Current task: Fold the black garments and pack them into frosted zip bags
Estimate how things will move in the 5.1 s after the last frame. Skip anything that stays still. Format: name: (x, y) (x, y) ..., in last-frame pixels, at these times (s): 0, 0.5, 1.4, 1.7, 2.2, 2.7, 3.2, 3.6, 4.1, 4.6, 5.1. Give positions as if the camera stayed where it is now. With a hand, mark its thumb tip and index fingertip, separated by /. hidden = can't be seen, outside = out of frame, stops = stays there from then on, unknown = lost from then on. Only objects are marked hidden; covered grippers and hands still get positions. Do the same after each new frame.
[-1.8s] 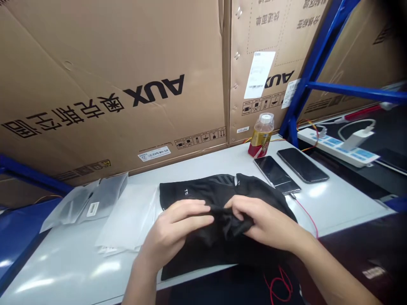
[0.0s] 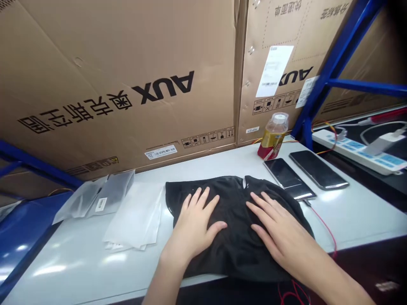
black garment: (237, 229) (250, 228) stops
navy blue garment: hidden hidden (174, 221) (166, 215) (213, 208) (211, 217) (230, 215) (229, 214) (226, 227) (234, 227) (232, 226)
frosted zip bag with barcode label: (113, 194) (117, 192) (170, 204) (163, 216) (128, 207) (132, 213) stops
left hand: (222, 223)/(219, 199) (127, 182)/(120, 183) (149, 221)/(152, 232) (174, 251)/(176, 250) (123, 199)/(107, 186) (222, 240)/(201, 197) (193, 234)/(187, 205) (184, 212)/(200, 204) (187, 259)/(183, 260) (178, 246)/(189, 251) (182, 246)/(195, 247)
right hand: (258, 227)/(248, 206) (259, 232)/(253, 204) (185, 221)/(181, 204) (172, 231)/(174, 204) (223, 204)/(221, 187) (231, 244)/(220, 225) (275, 215)/(263, 216) (256, 235)/(252, 223) (277, 263)/(265, 253) (263, 177)/(260, 171) (278, 286)/(258, 253)

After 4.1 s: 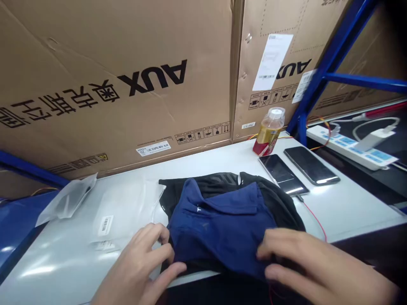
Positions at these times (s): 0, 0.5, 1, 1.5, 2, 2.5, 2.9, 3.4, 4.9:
navy blue garment: (219, 225) (228, 225) (225, 223) (234, 231) (232, 221) (227, 219) (225, 217) (225, 218) (231, 219)
left hand: (179, 260)/(174, 261) (169, 247)/(180, 252) (174, 246)/(187, 247) (192, 233)/(195, 224) (195, 185)/(194, 179) (202, 267)/(218, 239) (214, 240)/(215, 211) (215, 238)/(213, 208) (213, 236)/(211, 207)
right hand: (270, 260)/(259, 251) (258, 173)/(255, 167) (271, 283)/(251, 251) (265, 217)/(255, 194) (250, 167)/(246, 164) (254, 259)/(237, 221) (251, 238)/(233, 213) (251, 235)/(235, 209) unknown

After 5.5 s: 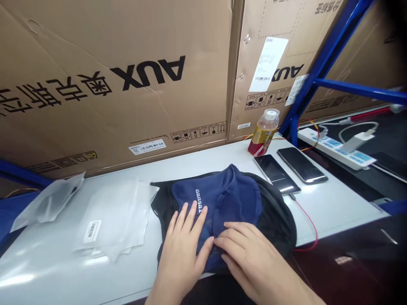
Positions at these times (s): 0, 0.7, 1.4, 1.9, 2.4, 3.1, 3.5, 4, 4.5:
navy blue garment: (219, 212) (219, 213) (223, 218) (219, 220) (206, 218) (209, 217) (208, 219) (206, 218) (209, 233)
left hand: (207, 235)/(207, 208) (209, 237)/(207, 208) (209, 237)/(207, 208) (210, 237)/(207, 208) (191, 220)/(204, 202) (205, 248)/(220, 233) outside/(224, 261) (220, 268)/(234, 263) (206, 260)/(211, 244)
right hand: (228, 253)/(214, 247) (235, 236)/(226, 222) (248, 199)/(255, 193) (247, 203)/(238, 192) (229, 249)/(214, 221) (232, 280)/(223, 263) (231, 221)/(221, 217) (211, 178)/(214, 174) (237, 230)/(220, 241)

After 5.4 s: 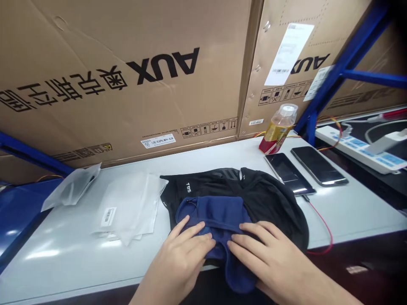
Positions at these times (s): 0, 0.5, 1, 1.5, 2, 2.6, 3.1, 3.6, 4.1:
navy blue garment: (218, 229) (217, 211) (216, 201) (218, 203) (208, 200) (207, 206) stops
left hand: (201, 249)/(218, 247) (208, 202)/(212, 201) (215, 213)/(219, 197) (224, 221)/(218, 193) (197, 214)/(203, 198) (141, 200)/(140, 195) (169, 211)/(174, 205) (141, 210)/(141, 204) (174, 205)/(177, 199)
right hand: (244, 269)/(227, 247) (233, 199)/(224, 185) (231, 219)/(215, 203) (230, 209)/(218, 192) (228, 214)/(208, 203) (237, 210)/(217, 202) (223, 219)/(210, 204) (226, 217)/(210, 205) (225, 215)/(209, 204)

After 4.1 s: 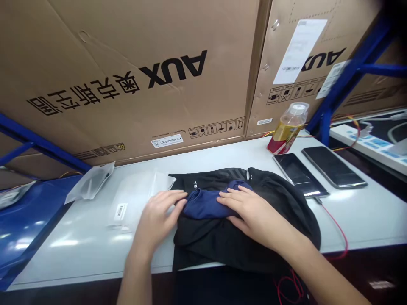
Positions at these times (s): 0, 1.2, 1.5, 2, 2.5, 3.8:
navy blue garment: (211, 203) (219, 195) (217, 192) (212, 193) (212, 210) (206, 217)
frosted zip bag with barcode label: (134, 202) (190, 204) (189, 205) (187, 208) (184, 215) (179, 215)
left hand: (182, 201)/(185, 195) (205, 206)/(217, 205) (207, 207)/(214, 189) (202, 205)/(206, 185) (198, 213)/(200, 194) (203, 218)/(203, 190)
right hand: (232, 214)/(216, 202) (231, 218)/(222, 206) (220, 212)/(215, 207) (209, 212)/(200, 216) (209, 242)/(196, 211) (198, 232)/(194, 229)

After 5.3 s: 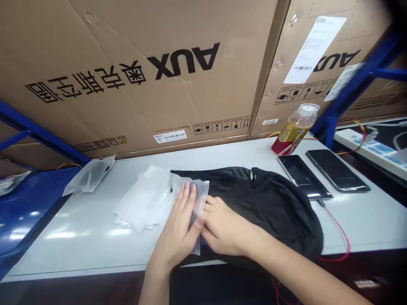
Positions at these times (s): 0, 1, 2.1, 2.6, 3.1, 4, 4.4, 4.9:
navy blue garment: (196, 212) (195, 205) (184, 197) (185, 193) (190, 195) (102, 197) stops
frosted zip bag with barcode label: (187, 210) (183, 212) (183, 202) (185, 200) (190, 197) (104, 199) stops
left hand: (202, 216)/(195, 187) (190, 205)/(188, 185) (178, 222)/(195, 198) (199, 223)/(199, 198) (180, 225)/(189, 202) (156, 214)/(159, 194) (222, 235)/(231, 210) (220, 232)/(230, 212)
right hand: (198, 229)/(187, 219) (199, 237)/(179, 226) (208, 205)/(203, 204) (200, 192)/(202, 187) (203, 176)/(205, 185) (277, 216)/(268, 192) (283, 194)/(284, 188) (279, 230)/(273, 227)

